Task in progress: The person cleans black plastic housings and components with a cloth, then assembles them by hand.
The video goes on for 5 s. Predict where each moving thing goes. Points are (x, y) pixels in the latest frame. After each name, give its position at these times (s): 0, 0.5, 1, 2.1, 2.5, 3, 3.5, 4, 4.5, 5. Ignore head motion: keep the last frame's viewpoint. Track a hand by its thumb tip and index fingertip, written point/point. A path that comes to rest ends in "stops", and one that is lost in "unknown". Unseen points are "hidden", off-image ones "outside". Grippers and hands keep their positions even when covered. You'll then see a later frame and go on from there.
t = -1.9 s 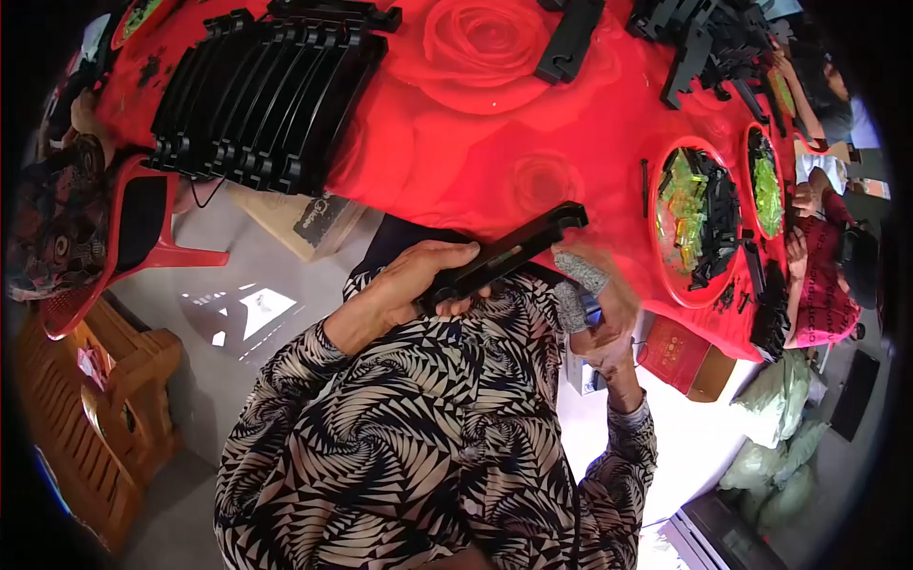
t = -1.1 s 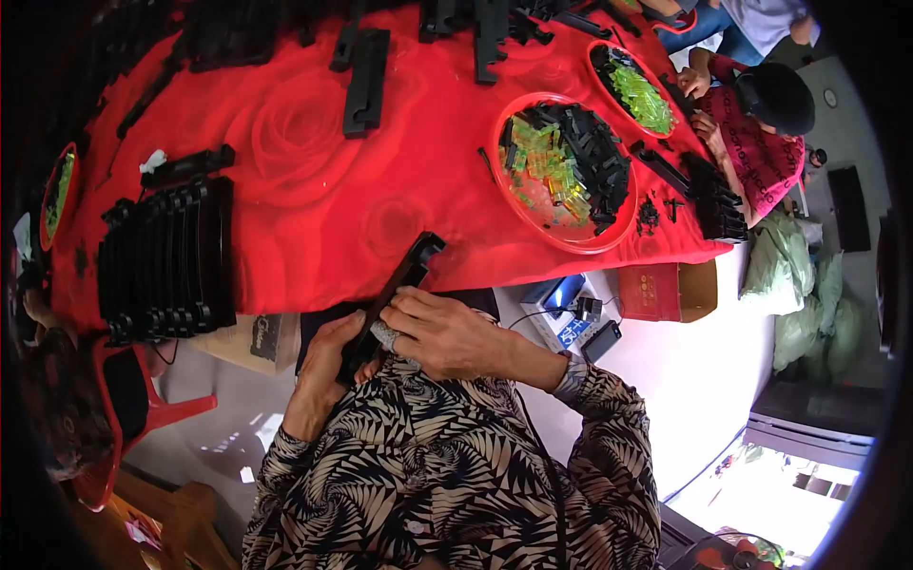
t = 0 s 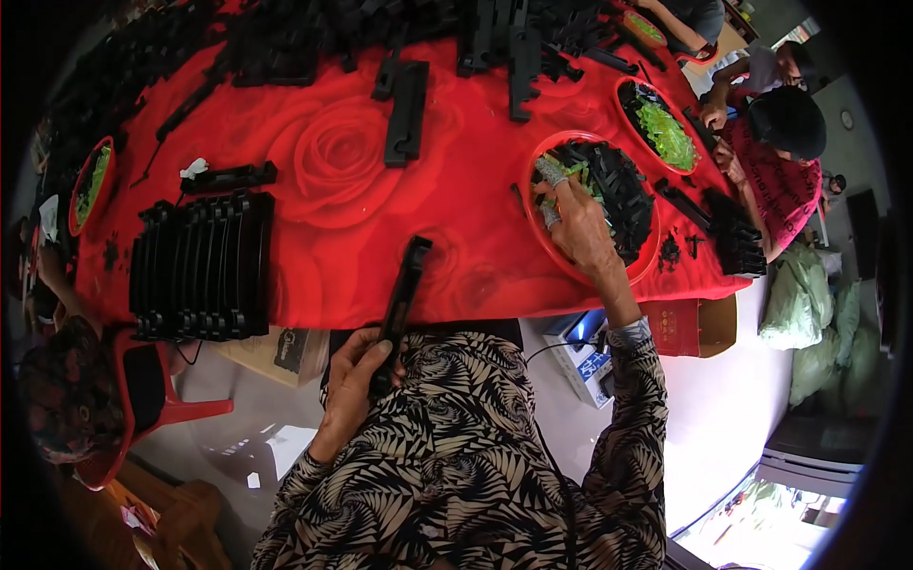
long black plastic housing: (401, 311) (416, 302) (414, 259) (406, 264) stops
small black plastic strip: hidden hidden hidden (430, 304) (432, 325) (436, 330) (438, 338) (437, 339) (441, 332) (458, 264)
left hand: (386, 343)/(392, 336) (395, 342)/(391, 325) (390, 292)/(381, 271) (420, 316)/(415, 302) (422, 334)/(417, 324) (426, 349)/(421, 337) (429, 355)/(423, 339) (427, 355)/(423, 341) (427, 348)/(426, 332) (388, 295)/(380, 284)
right hand: (557, 211)/(546, 178) (564, 217)/(549, 188) (566, 213)/(565, 191) (452, 314)/(462, 257) (452, 326)/(449, 286) (452, 346)/(444, 307) (455, 348)/(445, 310) (453, 348)/(447, 322) (454, 345)/(449, 302) (478, 266)/(473, 218)

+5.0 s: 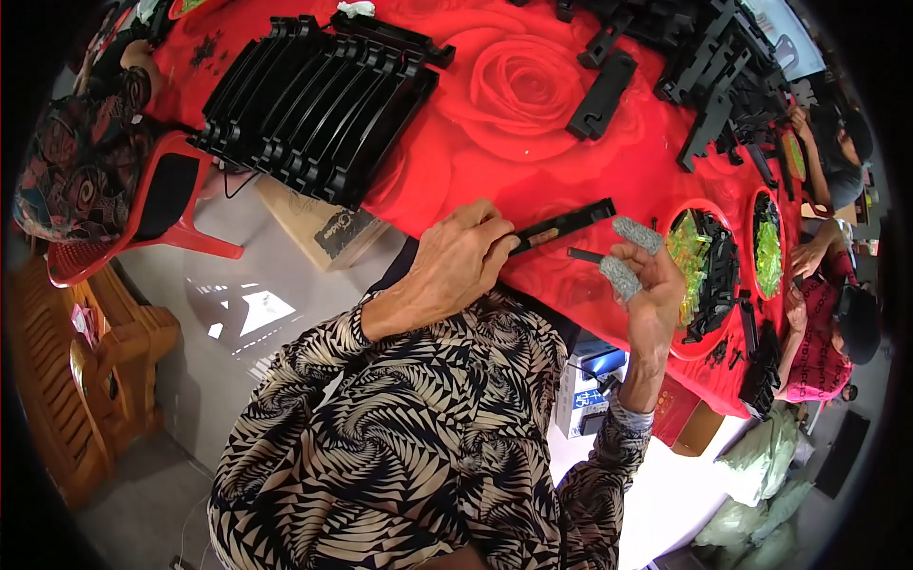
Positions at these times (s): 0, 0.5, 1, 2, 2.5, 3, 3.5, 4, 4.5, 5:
long black plastic housing: (542, 232) (511, 285) (515, 286) (517, 284) (517, 283) (521, 279) (521, 276) (520, 279) stops
small black plastic strip: (586, 256) (520, 288) (513, 296) hidden hidden hidden hidden hidden hidden hidden
left hand: (508, 245)/(505, 228) (478, 299)/(477, 279) (488, 312)/(497, 296) (482, 302)/(495, 283) (481, 301)/(493, 282) (496, 298)/(488, 285) (500, 294)/(488, 278) (490, 296)/(495, 278) (484, 312)/(505, 289) (477, 312)/(503, 288)
right hand: (603, 269)/(622, 226) (542, 289)/(546, 243) (540, 297)/(537, 251) (542, 302)/(531, 261) (539, 302)/(532, 264) (539, 314)/(535, 261) (535, 306)/(536, 263) (533, 304)/(534, 261) (535, 302)/(542, 261) (543, 319)/(543, 260)

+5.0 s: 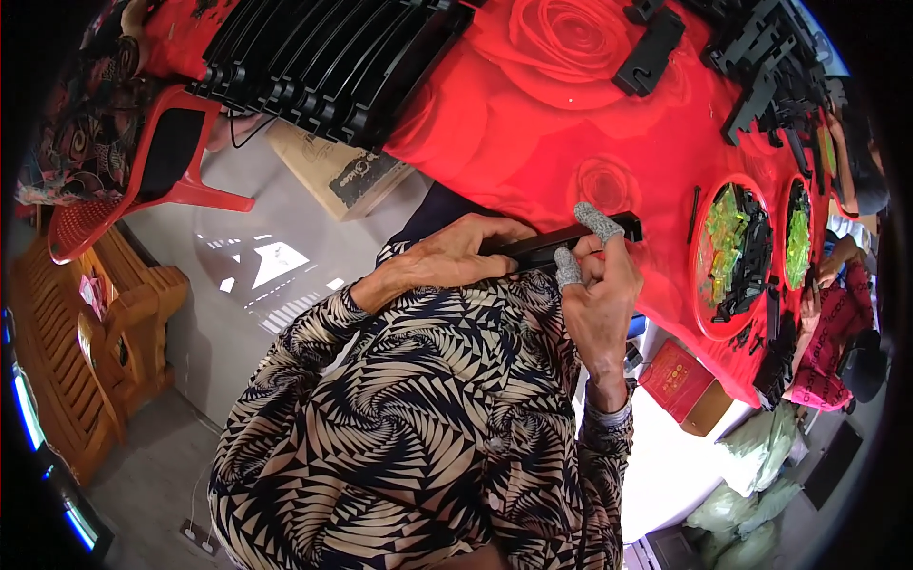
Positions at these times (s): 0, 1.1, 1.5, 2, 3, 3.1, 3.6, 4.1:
left hand: (507, 270)/(535, 245) (526, 256)/(524, 239) (503, 270)/(529, 243) (509, 269)/(532, 248) (526, 264)/(527, 247) (522, 259)/(522, 244) (522, 259)/(516, 252) (527, 256)/(528, 249)
right hand: (578, 283)/(583, 218) (554, 274)/(569, 229) (575, 288)/(585, 232) (581, 293)/(594, 251) (564, 265)/(572, 239) (564, 265)/(572, 240) (563, 265)/(572, 240) (634, 244)/(661, 228)

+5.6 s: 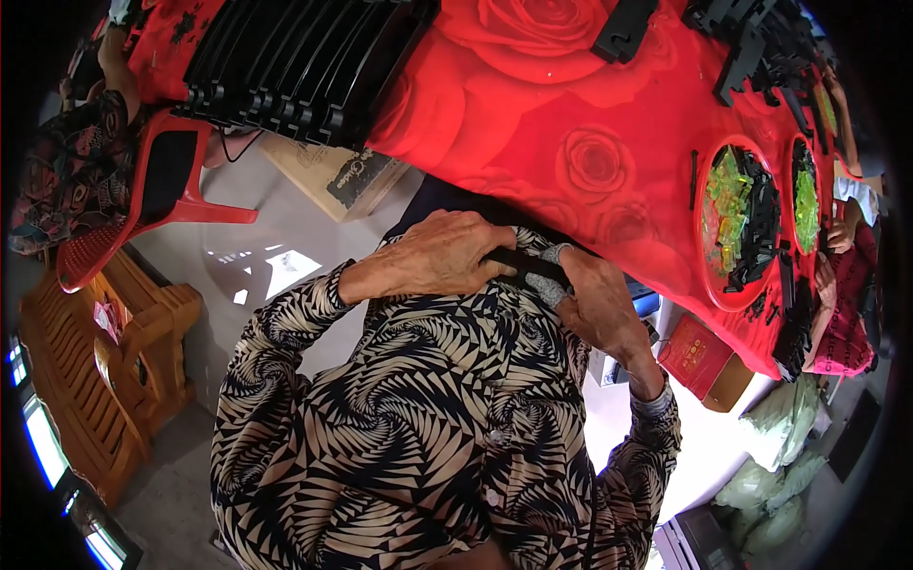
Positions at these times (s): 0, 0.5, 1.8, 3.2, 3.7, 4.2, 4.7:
left hand: (500, 269)/(497, 255) (496, 278)/(492, 266) (516, 280)/(498, 261) (514, 265)/(494, 252) (520, 273)/(497, 262) (518, 269)/(500, 258) (508, 263)/(505, 252)
right hand: (573, 299)/(562, 268) (556, 301)/(554, 279) (548, 288)/(539, 267) (569, 221)/(549, 229) (557, 239)/(558, 237) (551, 247)/(556, 239) (564, 229)/(569, 234)

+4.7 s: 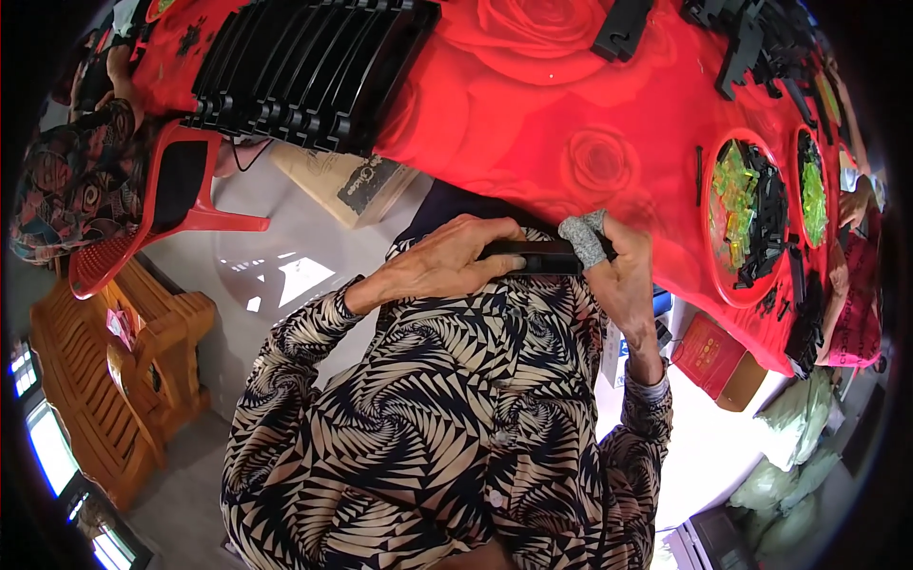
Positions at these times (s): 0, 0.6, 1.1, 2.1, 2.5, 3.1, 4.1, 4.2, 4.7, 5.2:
long black plastic housing: (531, 256) (534, 261) (537, 248) (539, 251) (537, 248) (546, 253) (564, 213) (561, 215) (557, 214) (518, 181)
left hand: (515, 264)/(512, 254) (522, 269)/(519, 254) (529, 256)/(526, 240) (531, 260)/(531, 238) (529, 259)/(528, 240) (518, 260)/(524, 234) (509, 204)/(518, 165) (504, 201)/(512, 165) (487, 165)/(507, 160) (530, 192)/(541, 154)
right hand: (570, 229)/(575, 235) (567, 238)/(571, 240) (565, 221)/(574, 229) (563, 233)/(572, 234) (563, 232)/(572, 228) (609, 224)/(615, 224) (663, 208)/(644, 198) (664, 211)/(643, 202) (647, 215)/(626, 214) (594, 227)/(580, 210)

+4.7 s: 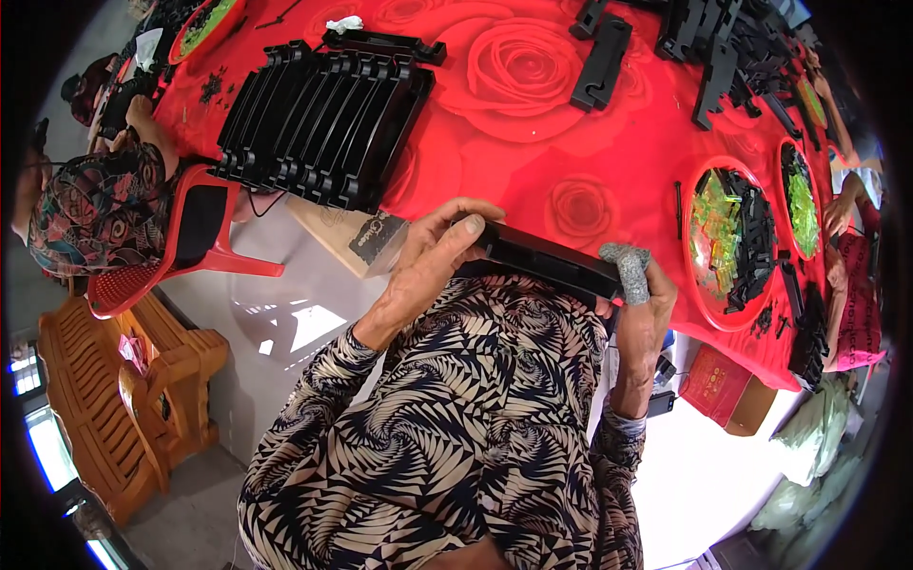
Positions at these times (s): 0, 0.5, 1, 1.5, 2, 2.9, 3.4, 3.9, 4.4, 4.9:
long black plastic housing: (542, 261) (506, 234) (505, 224) (496, 236) (486, 239) (479, 240) (460, 224) (465, 225) (501, 233) (525, 243)
left hand: (478, 221)/(497, 215) (511, 243)/(525, 208) (503, 222)/(520, 215) (477, 228)/(505, 227) (464, 246)/(491, 246) (460, 254)/(474, 245) (424, 204)/(464, 207) (441, 201)/(466, 204) (466, 216)/(494, 241) (518, 225)/(540, 250)
right hand: (625, 254)/(608, 256) (578, 270)/(565, 256) (501, 308)/(538, 235) (476, 321)/(507, 247) (475, 330)/(486, 272) (466, 338)/(484, 278) (470, 329)/(468, 285) (466, 329)/(474, 296) (484, 321)/(519, 266) (515, 309)/(534, 262)

